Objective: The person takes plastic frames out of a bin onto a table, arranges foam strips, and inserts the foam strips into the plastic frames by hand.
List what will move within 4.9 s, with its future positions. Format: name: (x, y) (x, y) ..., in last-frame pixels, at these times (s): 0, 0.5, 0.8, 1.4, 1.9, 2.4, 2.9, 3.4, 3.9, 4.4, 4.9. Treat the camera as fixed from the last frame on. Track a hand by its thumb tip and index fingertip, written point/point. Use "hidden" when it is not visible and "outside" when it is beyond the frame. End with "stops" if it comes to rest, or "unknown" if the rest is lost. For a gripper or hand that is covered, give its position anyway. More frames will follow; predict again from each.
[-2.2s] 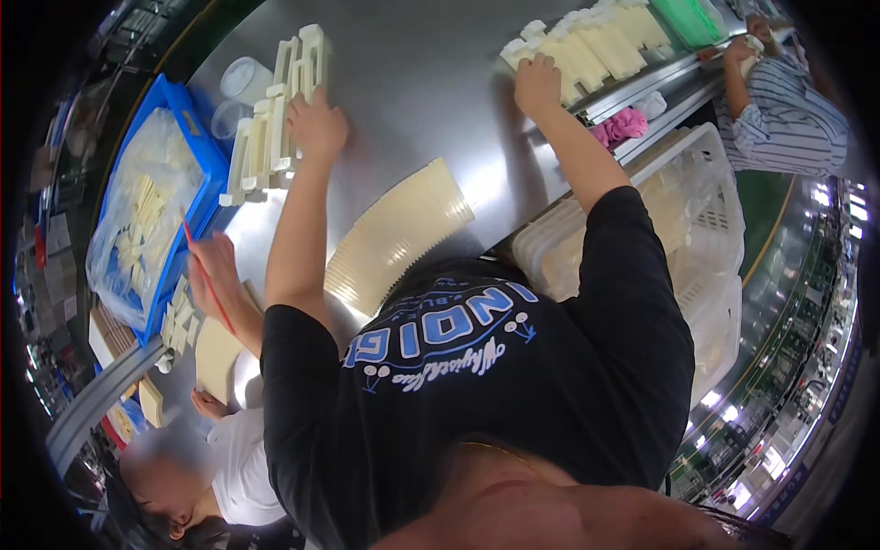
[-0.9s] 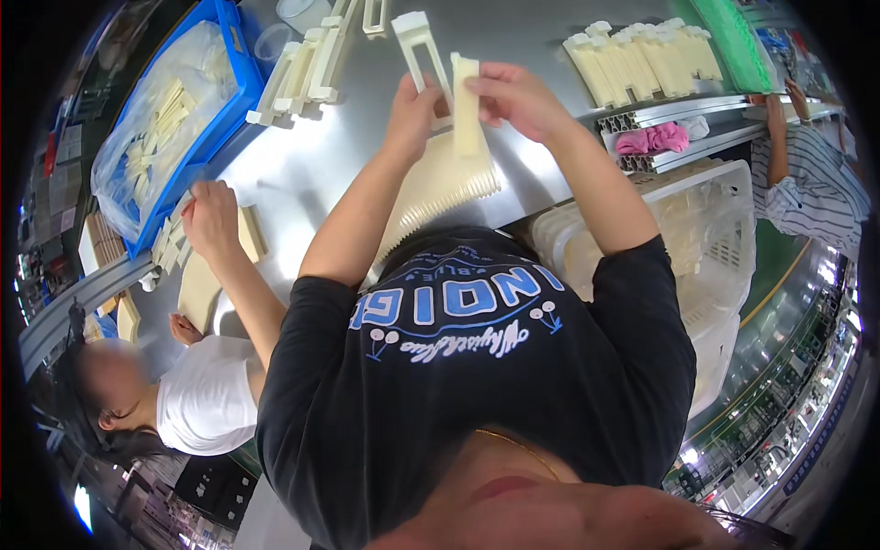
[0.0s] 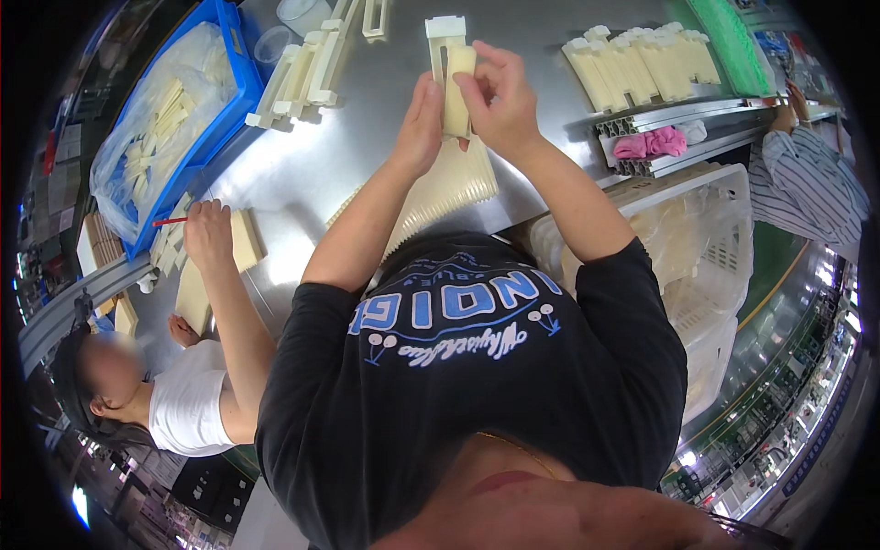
white plastic frame: (445, 76) (446, 73) (460, 63) (570, 65) (596, 76) stops
white plastic frame: (375, 16) (375, 16) (375, 16) (375, 16) (391, 18) (413, 71) (455, 78) (452, 80) (458, 76) (557, 86) (587, 69)
cream foam strip: (458, 92) (447, 87) (450, 91) (531, 87) (578, 90) (578, 90) (578, 90) (578, 90) (578, 90) hidden hidden
cream foam strip: hidden hidden hidden hidden (481, 161) (483, 156) (466, 102) (451, 96) (448, 84) hidden hidden
left hand: (431, 83)/(456, 78) (447, 85)/(455, 77) (450, 82)/(469, 79) (462, 92)/(452, 56) (401, 64)/(395, 41) (404, 77)/(389, 67) (443, 75)/(449, 80) (423, 76)/(443, 64) (439, 73)/(448, 60) (496, 123)/(478, 89) (422, 117)/(419, 102)
right hand: (458, 82)/(477, 49) (471, 77)/(464, 46) (471, 78)/(458, 58) (550, 81)/(559, 67) (483, 162)/(486, 145) (482, 152)/(486, 140) (465, 91)/(463, 97) (453, 90)/(469, 55) (458, 86)/(464, 54) (540, 91)/(545, 77) (579, 71)/(585, 60)

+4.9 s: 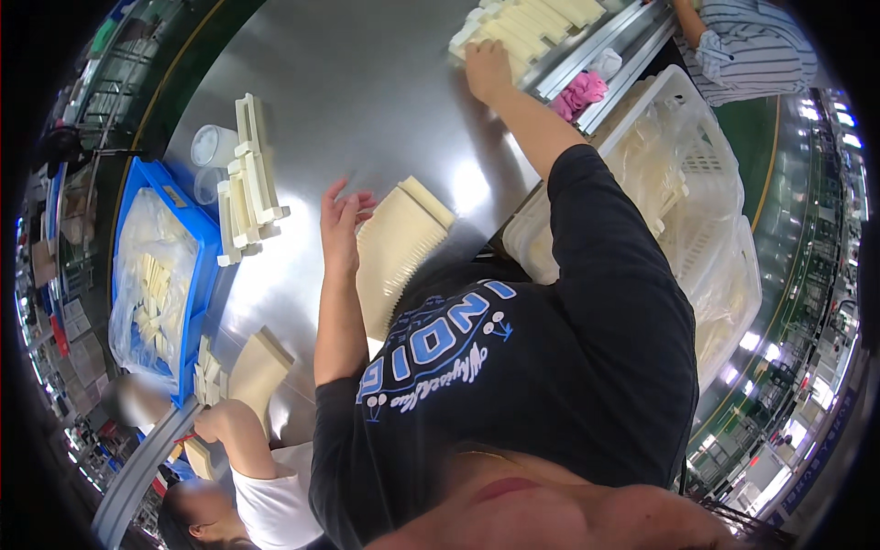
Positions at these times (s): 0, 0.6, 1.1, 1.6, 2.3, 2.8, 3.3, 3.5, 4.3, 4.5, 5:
white plastic frame: (250, 124) (250, 124) (250, 124) (258, 125) (308, 128) (357, 146) (345, 167) (345, 162) (330, 178) (333, 174) (446, 75)
cream foam strip: (429, 201) (426, 201) (441, 173) (428, 162) (420, 150) (379, 170) (352, 193) (354, 189) (337, 191) (339, 185) (446, 78)
row of cream foam strips: (392, 250) (372, 266) (384, 246) stops
left hand: (353, 196)/(345, 182) (339, 313)/(320, 318) (287, 243)/(272, 234) (281, 140)/(278, 137) (311, 124)/(308, 119) (347, 146)/(356, 144) (330, 167)/(342, 150) (325, 166)/(337, 144) (324, 159)/(337, 139) (326, 155)/(336, 136) (308, 173)/(288, 156)
right hand: (473, 64)/(473, 52) (432, 190)/(434, 177) (441, 166)/(443, 159) (428, 161)/(433, 157) (420, 145)/(426, 151) (381, 156)/(378, 160) (364, 184)/(353, 139) (366, 183)/(354, 137) (364, 179)/(335, 153) (365, 177)/(337, 148) (452, 86)/(451, 72)

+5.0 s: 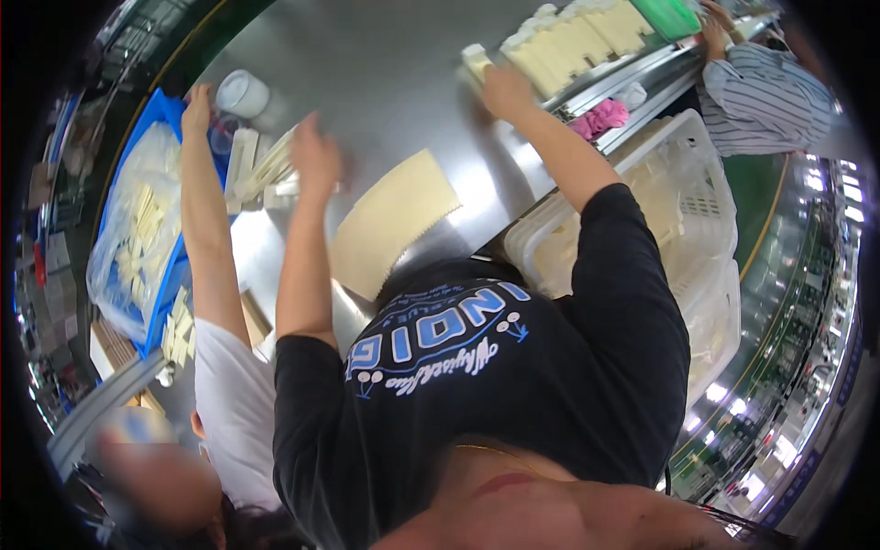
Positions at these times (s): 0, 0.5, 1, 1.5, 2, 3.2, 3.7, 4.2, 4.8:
white plastic frame: (485, 74) (521, 80) (521, 80) (521, 80) (521, 80) (521, 80) hidden hidden hidden
white plastic frame: (272, 165) (299, 155) (284, 149) (333, 125) (349, 131) (461, 85) (508, 87) stops
white plastic frame: hidden hidden (325, 160) (325, 160) (325, 160) (329, 135) (350, 124) (367, 140) (365, 119)
cream foam strip: (485, 77) (524, 84) (524, 84) (524, 84) (524, 84) (524, 84) hidden hidden hidden
cream foam strip: hidden (439, 173) (443, 172) (397, 161) (372, 157) (463, 91) (511, 90) stops
cream foam strip: hidden hidden hidden (445, 178) (445, 178) (445, 178) (443, 174) (454, 155) (374, 137)
left hand: (331, 136)/(316, 115) (314, 147)/(301, 139) (299, 148)/(267, 148) (337, 136)/(335, 129) (348, 132)/(365, 115) (380, 139)/(348, 116) (343, 131)/(333, 131) (353, 127)/(348, 112) (358, 127)/(375, 120)
right hand: (488, 87)/(490, 73) (436, 181)/(437, 176) (435, 162)/(436, 146) (389, 148)/(393, 155) (383, 141)/(389, 94) (458, 92)/(465, 75) (447, 163)/(449, 151) (456, 145)/(462, 141) (378, 125)/(378, 109)

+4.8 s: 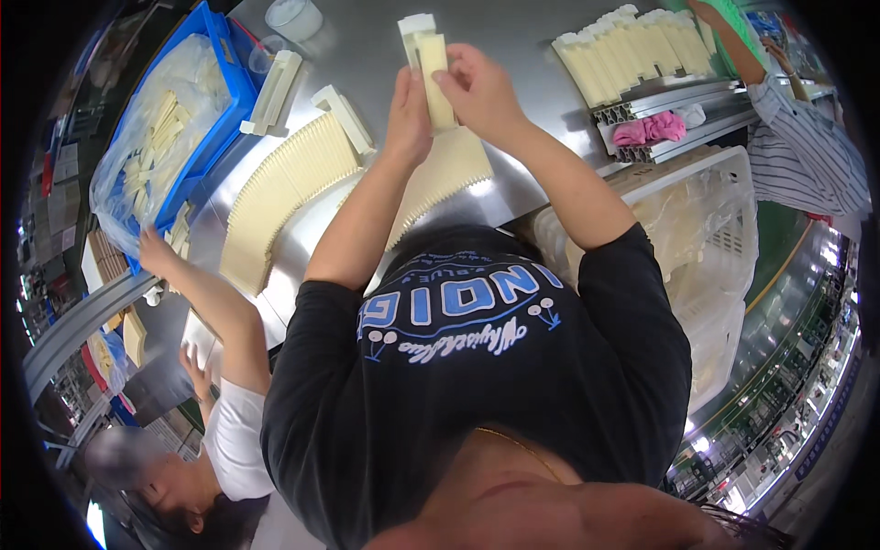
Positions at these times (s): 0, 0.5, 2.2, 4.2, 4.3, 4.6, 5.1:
white plastic frame: (422, 66) (423, 60) (585, 67) (585, 67) (585, 67) hidden hidden
white plastic frame: (344, 117) (344, 117) (361, 83) (426, 59) (432, 55) (569, 59) (575, 70)
white plastic frame: (276, 92) (276, 92) (276, 92) (276, 92) (276, 92) (276, 92) (307, 61)
cream foam strip: (437, 82) (440, 78) (587, 72) (587, 72) (587, 72) hidden hidden
cream foam strip: hidden hidden (478, 146) (431, 66) (437, 62) (569, 64) (577, 74)
left hand: (415, 72)/(433, 69) (406, 67)/(427, 54) (344, 60)/(343, 45) (427, 68)/(438, 59) (434, 68)/(446, 60) (343, 74)/(334, 56) (321, 72)/(317, 57)
right hand: (439, 74)/(442, 58) (439, 79)/(454, 34) (485, 143)/(490, 139) (441, 98)/(436, 59) (444, 94)/(441, 56) (563, 74)/(569, 64) (465, 154)/(467, 153)

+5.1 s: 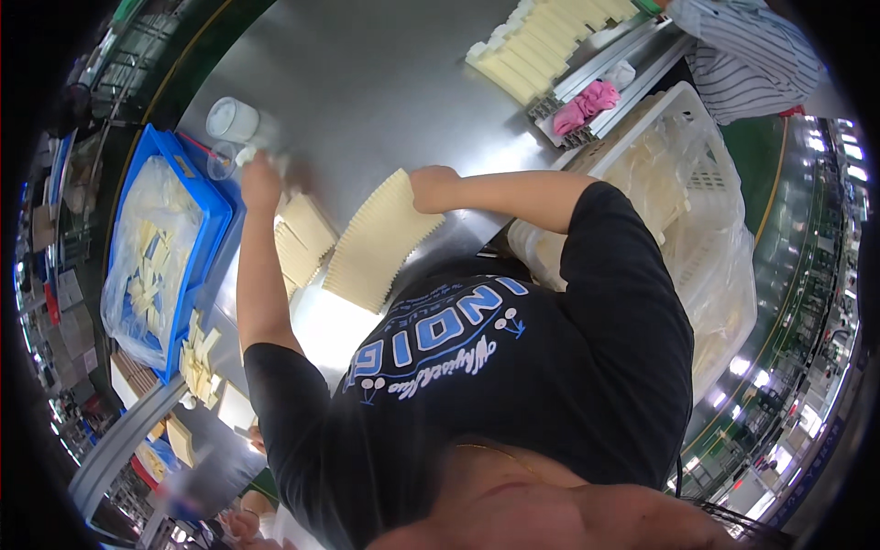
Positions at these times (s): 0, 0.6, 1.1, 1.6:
white plastic frame: (253, 161) (317, 140) (354, 145) (346, 151)
cream foam strip: (418, 191) (420, 180) (379, 141) (361, 156)
left hand: (271, 165)/(263, 151) (320, 137)/(315, 132) (360, 136)/(371, 140) (338, 146)/(353, 128)
right hand: (423, 197)/(425, 195) (414, 184)/(412, 168) (371, 138)/(371, 141) (364, 156)/(360, 116)

